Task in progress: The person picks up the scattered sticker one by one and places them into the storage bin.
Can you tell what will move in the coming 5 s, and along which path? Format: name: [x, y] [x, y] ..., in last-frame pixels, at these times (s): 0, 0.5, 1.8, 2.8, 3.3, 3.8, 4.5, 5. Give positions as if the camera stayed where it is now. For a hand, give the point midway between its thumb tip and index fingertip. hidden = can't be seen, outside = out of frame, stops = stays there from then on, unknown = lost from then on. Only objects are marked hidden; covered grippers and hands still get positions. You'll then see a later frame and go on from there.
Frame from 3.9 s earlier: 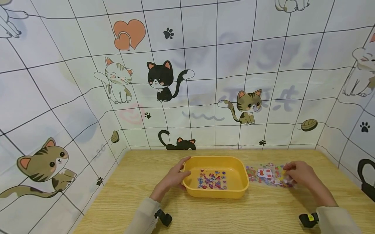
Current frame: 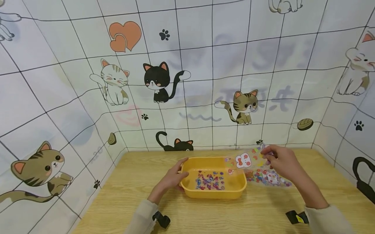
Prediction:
clear sticker sheet with white label, red bow and yellow stickers: [245, 161] [231, 165] [207, 172] [211, 177] stops
right hand: [267, 156] [249, 158] [220, 162] [227, 167] [227, 169] [226, 171] [226, 171] [228, 166]

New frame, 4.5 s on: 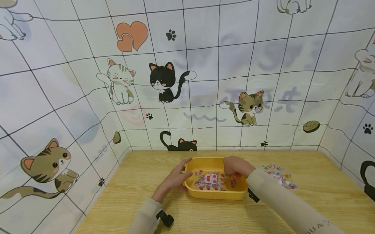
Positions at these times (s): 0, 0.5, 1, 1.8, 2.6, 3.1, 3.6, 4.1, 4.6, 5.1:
right hand: [231, 172] [232, 167] [239, 160] [278, 168] [288, 177] [288, 180] [288, 181] [289, 180] [289, 179] [293, 170]

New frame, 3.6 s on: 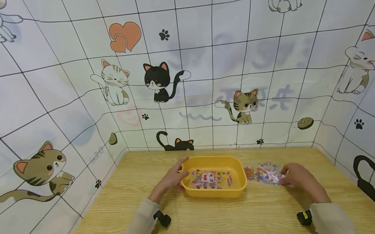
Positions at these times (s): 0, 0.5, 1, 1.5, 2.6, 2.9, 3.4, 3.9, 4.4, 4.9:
clear sticker sheet with orange figure and white label: [267, 175] [266, 176] [268, 175] [270, 172] [276, 157] [273, 156] [266, 158] [261, 158] [256, 158] [250, 159]
right hand: [283, 178] [284, 176] [284, 176] [288, 167] [298, 153] [294, 152] [285, 152] [279, 153] [274, 153] [268, 154]

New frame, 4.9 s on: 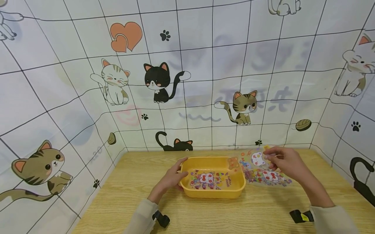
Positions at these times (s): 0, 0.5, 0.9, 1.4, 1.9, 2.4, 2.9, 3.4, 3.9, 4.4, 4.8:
clear sticker sheet with orange figure and white label: [249, 160] [243, 162] [237, 165] [223, 165] [209, 168] [205, 173] [206, 174] [206, 176] stops
right hand: [267, 155] [260, 157] [253, 159] [237, 159] [220, 159] [213, 161] [219, 164] [220, 169] [226, 170] [226, 172] [225, 174]

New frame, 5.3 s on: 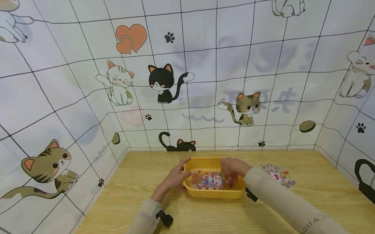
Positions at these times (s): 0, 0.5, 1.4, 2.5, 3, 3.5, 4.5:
right hand: [228, 176] [226, 165] [256, 158] [287, 173] unknown

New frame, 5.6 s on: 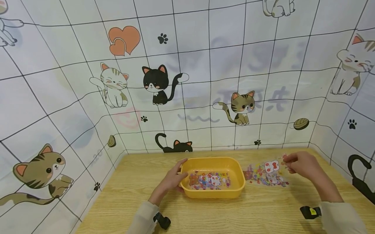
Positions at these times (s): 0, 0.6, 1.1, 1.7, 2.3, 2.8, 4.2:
clear sticker sheet with white label, red bow and pink lettering: [270, 167] [270, 163] [270, 159] [269, 154] [268, 151] [263, 151] [224, 162]
right hand: [289, 163] [290, 158] [291, 156] [290, 152] [289, 150] [285, 150] [241, 159]

